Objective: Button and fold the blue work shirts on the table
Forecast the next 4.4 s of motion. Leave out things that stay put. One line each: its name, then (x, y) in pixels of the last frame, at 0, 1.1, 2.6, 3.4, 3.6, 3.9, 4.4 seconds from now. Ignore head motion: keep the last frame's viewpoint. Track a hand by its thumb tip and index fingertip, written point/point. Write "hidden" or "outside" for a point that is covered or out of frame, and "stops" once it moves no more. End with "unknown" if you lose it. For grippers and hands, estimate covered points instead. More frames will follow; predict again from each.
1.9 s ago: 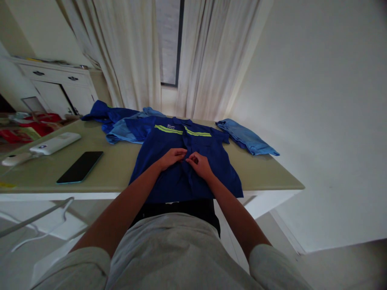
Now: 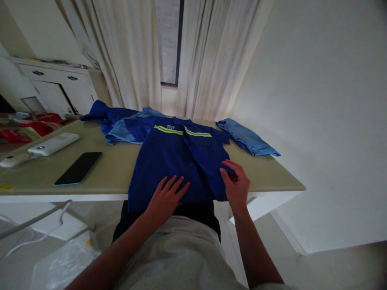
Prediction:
left hand: (178, 200)/(191, 185) (195, 165)/(195, 167) (197, 168)/(195, 166) (187, 139)/(186, 140) (186, 140)/(186, 140) (187, 140)/(187, 139) (186, 140)/(188, 134)
right hand: (224, 169)/(223, 163) (191, 194)/(186, 192) (236, 156)/(236, 154) (191, 136)/(189, 134) stops

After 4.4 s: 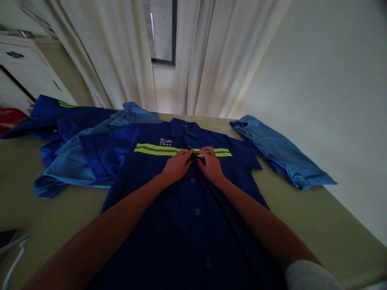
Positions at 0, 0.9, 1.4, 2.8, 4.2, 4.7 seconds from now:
left hand: (191, 161)/(193, 150) (191, 162)/(196, 154) (191, 162)/(196, 153) (191, 159)/(190, 160) stops
right hand: (199, 159)/(195, 154) (198, 159)/(196, 156) (197, 159)/(196, 155) (195, 157)/(198, 159) (195, 161)/(194, 161) (197, 159)/(194, 163)

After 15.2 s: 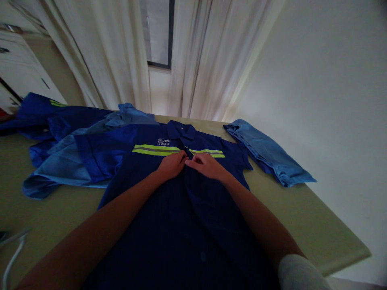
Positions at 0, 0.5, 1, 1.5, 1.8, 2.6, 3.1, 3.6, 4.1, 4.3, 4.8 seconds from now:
left hand: (187, 158)/(186, 160) (182, 161)/(185, 158) (188, 182)/(189, 182) (189, 177)/(187, 181) (187, 182)/(186, 184) (187, 182)/(187, 183) (187, 179)/(187, 180) (185, 179)/(188, 176) (186, 181)/(189, 181) stops
right hand: (185, 163)/(193, 168) (205, 174)/(206, 176) (196, 177)/(198, 177) (195, 176)/(199, 177) (196, 176)/(197, 176) (192, 182)/(191, 181) (193, 179)/(190, 179) (191, 183)/(189, 181) (196, 178)/(195, 177) (194, 179)/(193, 179) (192, 178)/(190, 178)

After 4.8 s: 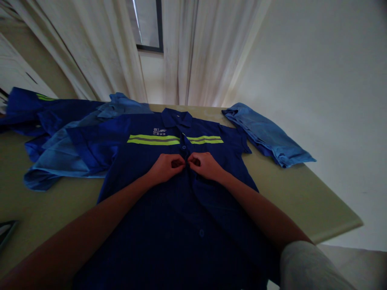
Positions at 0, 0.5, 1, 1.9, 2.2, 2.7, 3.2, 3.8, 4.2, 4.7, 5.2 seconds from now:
dark blue work shirt with reflective stripes: (186, 177) (186, 177) (186, 178) (186, 178) (186, 179) (185, 179) (185, 180) (186, 191) (185, 193) stops
left hand: (185, 167)/(185, 167) (184, 167)/(184, 167) (187, 164)/(184, 163) (184, 166)/(188, 168) (184, 167)/(187, 166) (186, 166)/(186, 166) (186, 165)/(186, 164) (193, 191)/(195, 189) (188, 191)/(188, 189) (186, 191)/(189, 192) (189, 190)/(191, 191)
right hand: (190, 164)/(188, 164) (190, 167)/(188, 166) (189, 167)/(189, 167) (189, 167)/(191, 169) (188, 168)/(190, 166) (191, 192)/(193, 181) (200, 190)/(200, 188) (204, 182)/(204, 179) (195, 189)/(196, 182) (194, 192)/(193, 187) (198, 186)/(196, 194)

